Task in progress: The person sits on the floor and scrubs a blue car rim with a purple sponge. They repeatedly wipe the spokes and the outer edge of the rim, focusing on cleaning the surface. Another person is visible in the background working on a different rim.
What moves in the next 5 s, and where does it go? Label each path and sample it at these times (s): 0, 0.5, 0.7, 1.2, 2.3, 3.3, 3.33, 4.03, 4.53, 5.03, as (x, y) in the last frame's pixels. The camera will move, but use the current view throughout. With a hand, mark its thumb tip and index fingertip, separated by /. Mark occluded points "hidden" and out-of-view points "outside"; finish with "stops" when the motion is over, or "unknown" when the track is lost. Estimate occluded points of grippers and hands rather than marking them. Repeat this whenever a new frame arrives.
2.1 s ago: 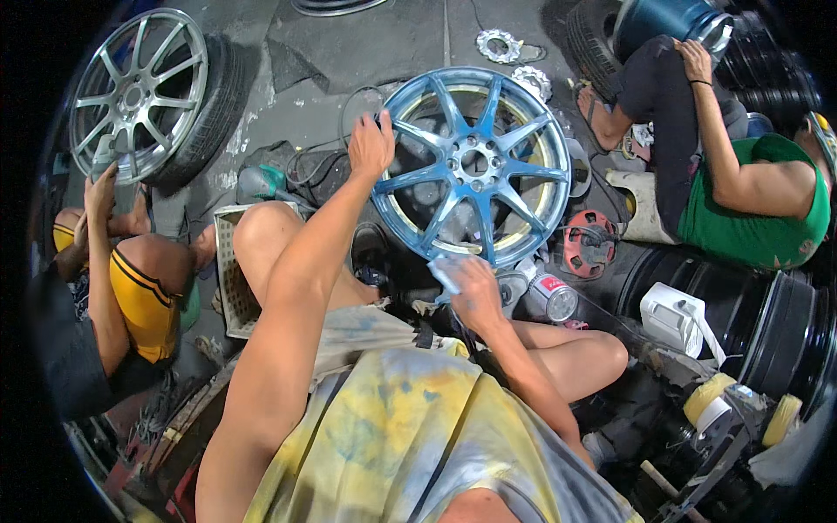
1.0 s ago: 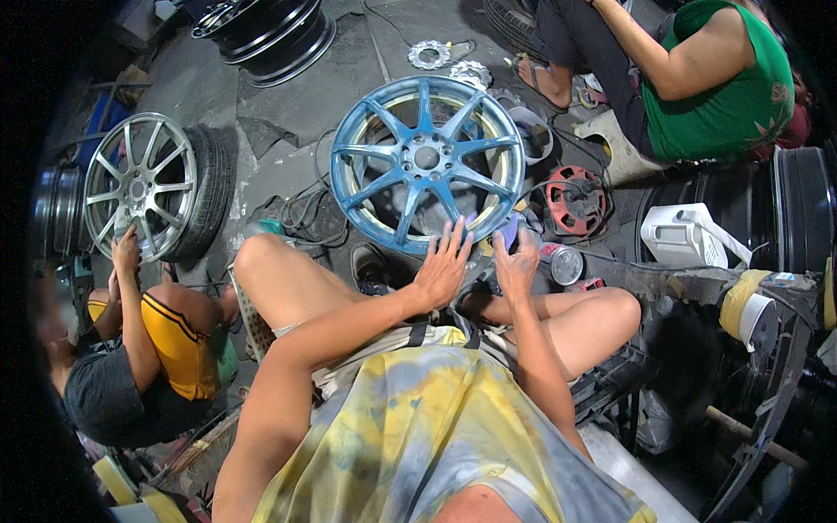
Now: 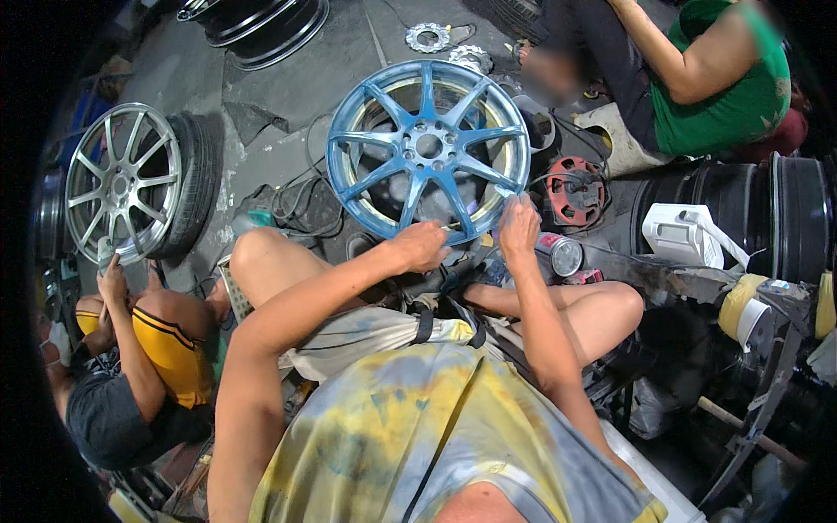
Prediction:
purple sanding sponge: (507, 213) (512, 212) (505, 217) (515, 214) (525, 226) (512, 193) (512, 186) (522, 192) (527, 167) (527, 164)
left hand: (447, 253)/(432, 245) (417, 229)/(400, 222) (420, 242)/(403, 234) (475, 233)/(468, 221) (491, 237)/(491, 215) (349, 203)/(335, 201) (352, 204)/(338, 204) (375, 131)/(367, 130) (407, 163)/(382, 161) (412, 157)/(381, 176)
right hand: (513, 206)/(512, 205) (516, 200)/(515, 203) (514, 203)/(514, 207) (519, 212)/(522, 213) (530, 228)/(534, 224) (506, 194)/(512, 187) (506, 187)/(512, 180) (516, 187)/(517, 183) (525, 167)/(525, 167) (528, 163)/(528, 165)

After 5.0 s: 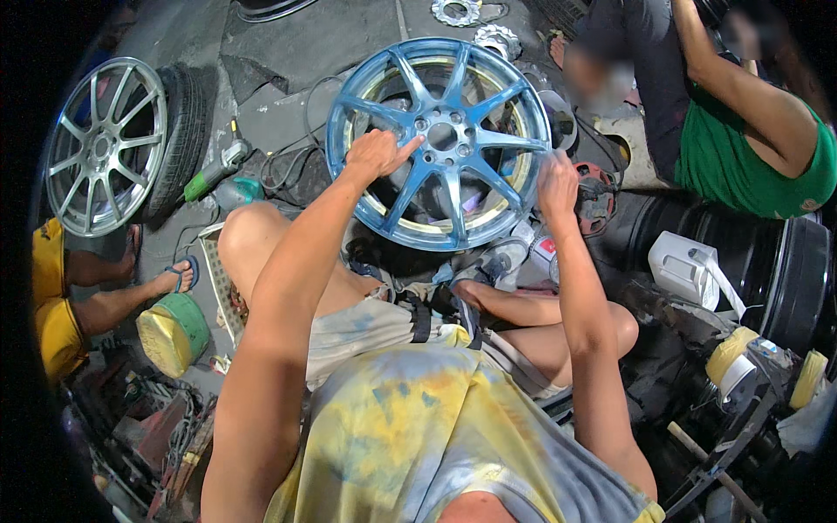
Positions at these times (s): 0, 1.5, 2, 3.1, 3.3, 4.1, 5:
purple sanding sponge: (545, 166) (542, 188) (523, 168) (553, 167) (549, 183) (503, 226) (491, 218)
right hand: (546, 165)/(547, 167) (541, 179)/(542, 174) (519, 172)/(529, 165) (547, 169)/(549, 157) (547, 178)/(547, 168) (498, 226)/(499, 222) (486, 222)/(484, 222)

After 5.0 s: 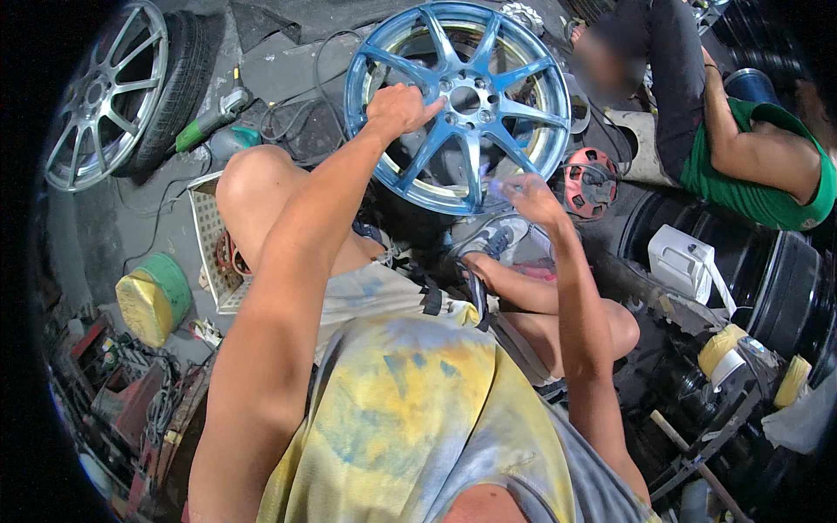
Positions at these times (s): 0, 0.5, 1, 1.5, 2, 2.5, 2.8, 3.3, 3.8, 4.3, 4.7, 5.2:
purple sanding sponge: (504, 190) (499, 209) (533, 179) (528, 179) (519, 193) (496, 217) (480, 214) (502, 224) (490, 209) (525, 194) hidden hidden
left hand: (450, 101)/(408, 109) (449, 103)/(410, 109) (448, 103)/(412, 108) (452, 103)/(413, 111) (451, 103)/(414, 108) (449, 101)/(411, 107) (448, 103)/(412, 107) (448, 102)/(411, 102) (427, 188)/(410, 160) (420, 215)/(417, 202) (436, 234)/(420, 224) (483, 261)/(464, 245)
right hand: (498, 193)/(495, 193) (495, 207)/(496, 207) (538, 185)/(538, 187) (535, 187)/(535, 187) (516, 194)/(519, 194) (493, 229)/(493, 219) (475, 222)/(475, 215) (494, 233)/(499, 231) (480, 211)/(487, 208) (519, 195)/(527, 192) (505, 202)/(517, 194) (529, 201)/(537, 195)

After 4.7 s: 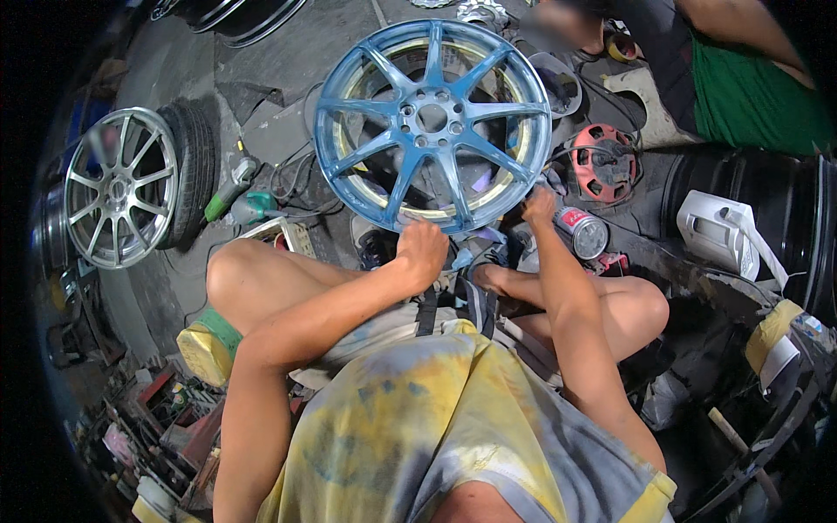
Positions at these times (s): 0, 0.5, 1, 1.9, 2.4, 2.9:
left hand: (442, 255)/(424, 248) (487, 274)/(466, 261) (485, 299)/(469, 289) (475, 295)/(464, 286) (463, 245)/(435, 236) (441, 229)/(433, 223)
right hand: (524, 203)/(534, 191) (548, 195)/(555, 186) (553, 184)/(552, 184) (536, 182)/(530, 183) (494, 218)/(497, 194) (481, 261)/(479, 253)

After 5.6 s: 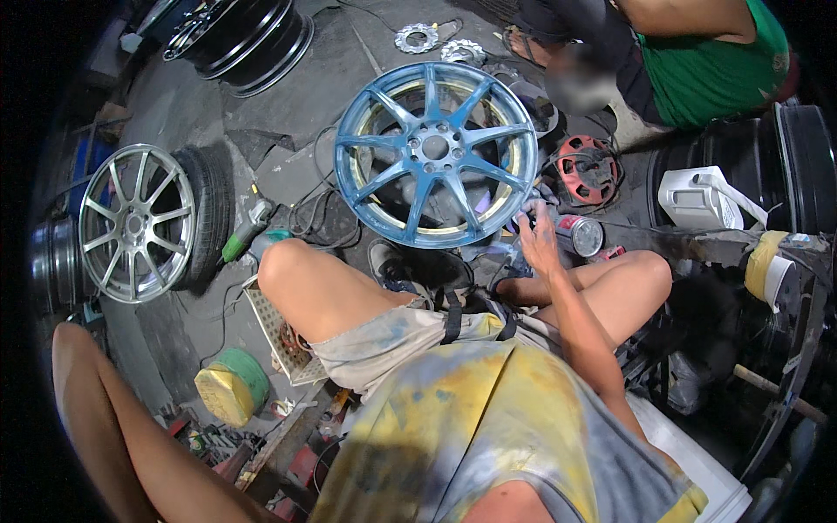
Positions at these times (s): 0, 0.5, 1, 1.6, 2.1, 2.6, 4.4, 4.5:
purple sanding sponge: (526, 221) (548, 140) (540, 148) (537, 146) (537, 149) (537, 146) (539, 140) (538, 139)
right hand: (523, 212)/(528, 207) (536, 139)/(539, 136) (536, 142)/(537, 143) (533, 137)/(536, 140) (533, 137)/(539, 140) stops

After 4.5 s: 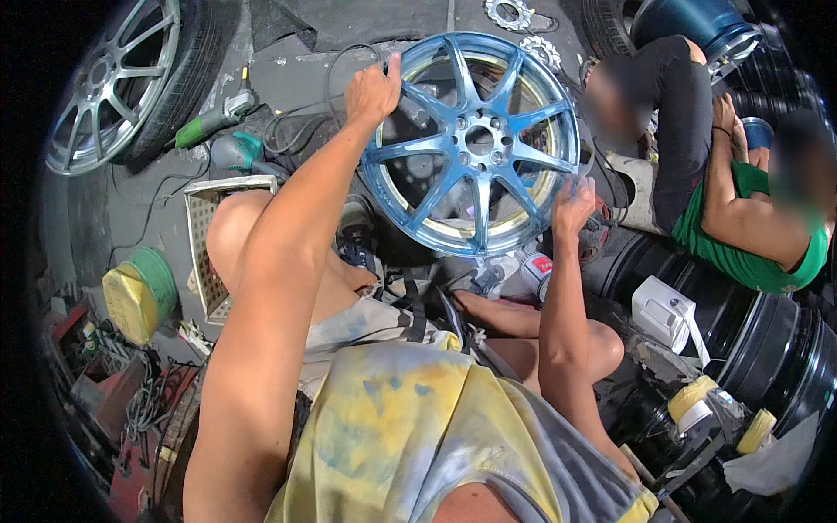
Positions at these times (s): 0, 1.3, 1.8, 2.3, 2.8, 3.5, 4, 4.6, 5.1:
purple sanding sponge: (570, 187) (595, 203) (557, 190) (575, 190) (571, 185) (582, 237) (565, 197) (468, 248) (518, 222)
left hand: (398, 56)/(380, 77) (399, 56)/(380, 76) (398, 54)/(378, 74) (399, 55)/(379, 76) (397, 54)/(374, 76) (396, 53)/(376, 75) (371, 148)/(355, 155) (374, 39)/(372, 34) (465, 224)/(457, 217)
right hand: (573, 179)/(574, 184) (594, 190)/(596, 188) (555, 182)/(557, 182) (571, 183)/(573, 178) (570, 178)/(570, 177) (578, 229)/(578, 228) (554, 184)/(559, 190) (476, 225)/(472, 228) (510, 222)/(529, 217)

